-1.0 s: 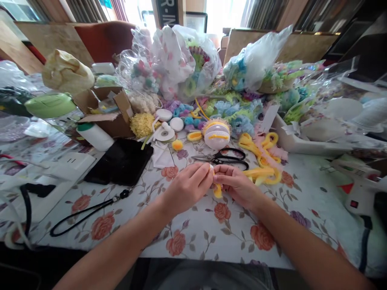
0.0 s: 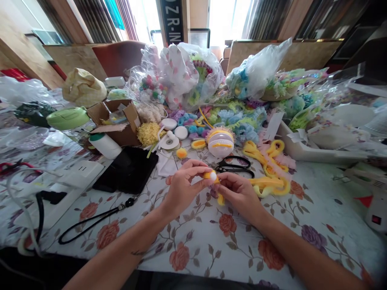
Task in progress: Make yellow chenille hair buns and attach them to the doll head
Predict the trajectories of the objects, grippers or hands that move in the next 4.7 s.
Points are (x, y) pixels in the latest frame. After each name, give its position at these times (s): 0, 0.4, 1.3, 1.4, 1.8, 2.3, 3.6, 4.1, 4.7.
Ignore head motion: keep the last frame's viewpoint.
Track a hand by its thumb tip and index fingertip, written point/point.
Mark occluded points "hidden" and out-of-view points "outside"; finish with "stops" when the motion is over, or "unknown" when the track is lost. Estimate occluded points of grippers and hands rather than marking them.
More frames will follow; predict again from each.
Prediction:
yellow chenille strand wound on a small white ball: (212, 176) (212, 179) (212, 178) (212, 178) (213, 180) (214, 178) (180, 153) (194, 164) (192, 164)
white hot glue gun: (375, 190) (375, 190) (375, 190) (375, 190) (375, 190) (375, 190) hidden outside (374, 190)
left hand: (213, 178)/(214, 172) (214, 183)/(210, 179) (215, 181)/(211, 177) (215, 181)/(206, 177) (219, 188)/(222, 171) (214, 180)/(212, 171) (173, 147)/(170, 147) (191, 160)/(191, 153) (192, 159)/(190, 155)
right hand: (215, 183)/(211, 182) (214, 185)/(211, 185) (215, 186)/(213, 186) (216, 185)/(213, 185) (217, 184)/(215, 187) (216, 184)/(214, 189) (274, 185)/(274, 177) (378, 203)/outside (324, 197)/(321, 202)

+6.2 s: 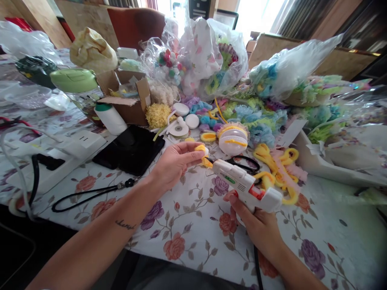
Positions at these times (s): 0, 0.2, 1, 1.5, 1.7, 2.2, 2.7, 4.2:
right hand: (230, 194)/(231, 223) (229, 194)/(230, 223) (229, 195)/(228, 214) (228, 196)/(229, 218) (228, 196)/(230, 220) (229, 195)/(228, 214) (229, 195)/(229, 216) (230, 194)/(233, 223)

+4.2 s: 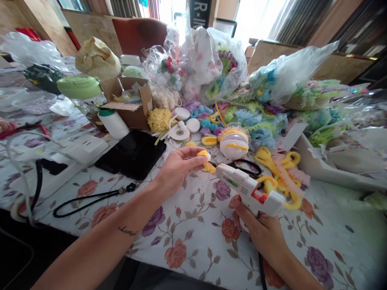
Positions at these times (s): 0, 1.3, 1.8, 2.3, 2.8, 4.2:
left hand: (210, 157)/(207, 152) (201, 148)/(198, 146) (208, 153)/(206, 150) (208, 154)/(206, 150) (205, 151)/(202, 148) (200, 149)/(198, 146)
right hand: (232, 199)/(236, 229) (232, 199)/(229, 215) (235, 198)/(236, 227) stops

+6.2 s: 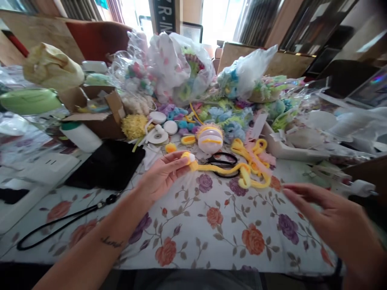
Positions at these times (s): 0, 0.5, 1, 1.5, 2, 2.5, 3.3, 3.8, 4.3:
yellow chenille strand wound on a small white ball: (191, 161) (195, 165) (196, 167) (198, 169) (199, 171) (199, 172) (201, 174) stops
left hand: (190, 159)/(188, 153) (193, 164)/(194, 157) (194, 164)/(194, 157) (196, 167)/(195, 160) (199, 171)/(197, 162) (200, 172)/(197, 164) (198, 175)/(199, 166) (195, 174)/(200, 169) (198, 175)/(203, 174)
right hand: (294, 196)/(290, 192) (199, 179)/(196, 161) (201, 183)/(199, 172) (202, 185)/(199, 172) (203, 187)/(200, 176) (203, 186)/(201, 177) (205, 185)/(203, 177) stops

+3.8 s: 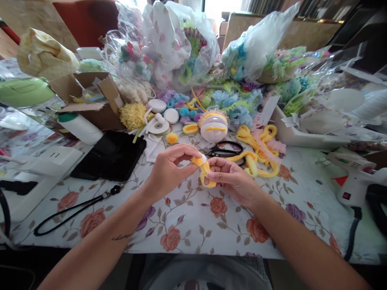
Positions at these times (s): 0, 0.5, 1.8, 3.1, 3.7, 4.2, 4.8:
left hand: (197, 164)/(201, 158) (199, 165)/(205, 164) (204, 167)/(206, 165) (203, 167)/(211, 167) (205, 167)/(211, 167) (207, 165)/(209, 144) (205, 163)/(205, 154)
right hand: (207, 175)/(205, 167) (207, 174)/(206, 170) (208, 169)/(206, 171) (207, 169)/(207, 173) (209, 166)/(208, 169) (207, 167)/(206, 170) (206, 168)/(206, 168)

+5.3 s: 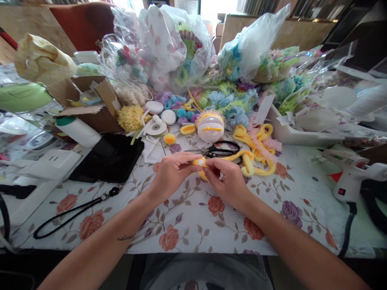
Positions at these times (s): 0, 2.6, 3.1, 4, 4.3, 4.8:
yellow chenille strand wound on a small white ball: (200, 164) (178, 148) (177, 146) (180, 148) (180, 148) (178, 146)
white hot glue gun: (351, 168) hidden (220, 158) (216, 163) stops
left hand: (202, 167)/(203, 158) (180, 144)/(181, 143) (176, 141)/(176, 137) (182, 147)/(182, 142) (181, 146)/(181, 141) (179, 144)/(179, 139)

